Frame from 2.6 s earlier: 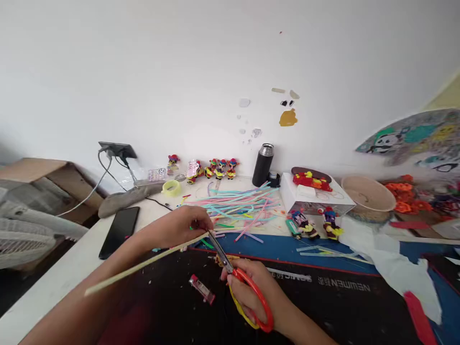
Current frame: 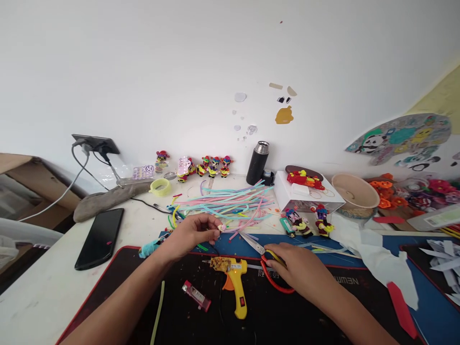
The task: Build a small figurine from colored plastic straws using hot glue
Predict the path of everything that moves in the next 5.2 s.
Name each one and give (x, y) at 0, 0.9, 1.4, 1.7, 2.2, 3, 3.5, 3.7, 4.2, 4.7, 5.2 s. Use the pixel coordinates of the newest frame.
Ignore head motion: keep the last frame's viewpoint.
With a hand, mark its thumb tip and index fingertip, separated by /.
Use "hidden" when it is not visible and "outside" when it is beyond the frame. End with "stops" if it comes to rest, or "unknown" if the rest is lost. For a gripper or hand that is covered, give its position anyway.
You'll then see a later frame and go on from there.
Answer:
right hand: (270, 259)/(263, 249) (233, 226)/(231, 231) (224, 233)/(226, 239) (232, 225)/(231, 237) (259, 210)/(257, 223) (230, 231)/(231, 222) (222, 238)/(221, 233) (223, 236)/(222, 236) (225, 234)/(226, 239) (230, 234)/(231, 242) (218, 235)/(221, 239)

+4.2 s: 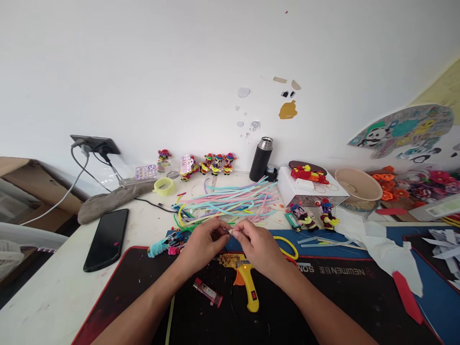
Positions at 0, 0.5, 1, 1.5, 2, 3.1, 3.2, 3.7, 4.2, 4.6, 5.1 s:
left hand: (229, 235)/(232, 232) (225, 229)/(228, 226) (226, 229)/(231, 228) (226, 230)/(231, 228) (227, 228)/(227, 223) (237, 232)/(234, 229) (236, 229)/(234, 230) (236, 229)/(234, 233) (237, 230)/(235, 226) (238, 230)/(233, 230) (237, 230)/(234, 233)
right hand: (234, 231)/(234, 236) (239, 231)/(240, 238) (227, 232)/(230, 236) (226, 234)/(232, 240) (268, 216)/(272, 221) (236, 227)/(237, 229) (237, 227)/(238, 230) (233, 231)/(235, 236) stops

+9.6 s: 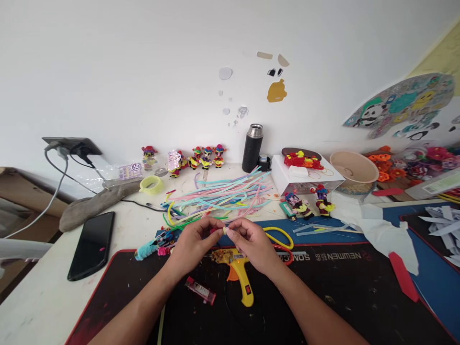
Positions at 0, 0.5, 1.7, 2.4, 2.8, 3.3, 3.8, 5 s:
small pink and cream figurine part: (225, 230) (225, 227) (229, 229) (225, 223) (224, 224) (218, 223) (213, 221) (228, 221)
left hand: (225, 229)/(225, 228) (225, 228)/(225, 226) (228, 231)/(228, 229) (225, 228)/(223, 220) (225, 228)/(224, 220) (214, 225)/(215, 222) (206, 224)/(214, 222) (222, 225)/(221, 222)
right hand: (226, 230)/(228, 232) (227, 229)/(227, 231) (225, 230)/(231, 235) (232, 223)/(230, 224) (227, 228)/(229, 228) (226, 226)/(226, 227) (215, 220)/(213, 223) (227, 224)/(231, 222)

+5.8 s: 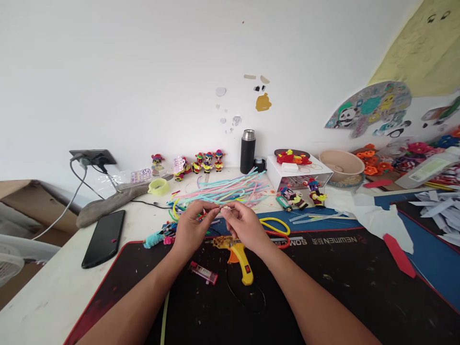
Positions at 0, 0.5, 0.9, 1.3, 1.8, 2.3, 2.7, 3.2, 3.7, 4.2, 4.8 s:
left hand: (217, 209)/(218, 209) (218, 209)/(218, 210) (218, 210)/(220, 211) (219, 210)/(219, 211) (217, 206)/(217, 206) (223, 209)/(223, 210) (223, 210)/(222, 208) (224, 212)/(222, 210) (223, 213)/(221, 212) (190, 192)/(191, 193) (149, 209)/(151, 227)
right hand: (221, 207)/(221, 212) (219, 211)/(219, 214) (222, 207)/(220, 216) (221, 210)/(219, 215) (217, 213)/(219, 212) (221, 212)/(226, 219) (221, 213)/(223, 218) (222, 210)/(228, 218) (221, 212)/(225, 218) (224, 209)/(230, 216) (225, 208)/(231, 216)

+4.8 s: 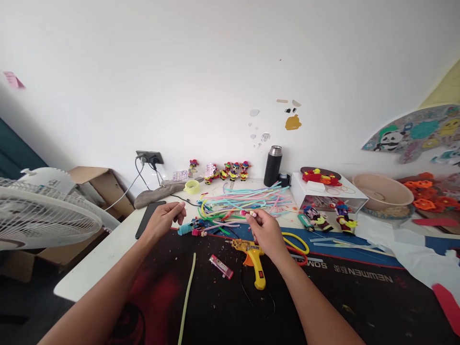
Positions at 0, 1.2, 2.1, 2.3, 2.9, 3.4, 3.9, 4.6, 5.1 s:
turquoise figurine with dark blue head: (190, 228) (186, 216) (240, 199) (240, 206) (242, 207) (243, 208) (241, 207) (239, 208) (236, 207)
left hand: (188, 202)/(186, 217) (183, 225)/(183, 221) (244, 213)/(238, 205) (244, 219)/(238, 211) (246, 221)/(238, 214) (248, 223)/(238, 214) (247, 221)/(243, 210) stops
right hand: (246, 213)/(250, 222) (244, 216)/(246, 224) (253, 210)/(255, 219) (252, 211)/(253, 220) (247, 214)/(247, 220) (248, 214)/(249, 221) (246, 215)/(245, 219) (245, 216)/(243, 220) (243, 218)/(242, 217)

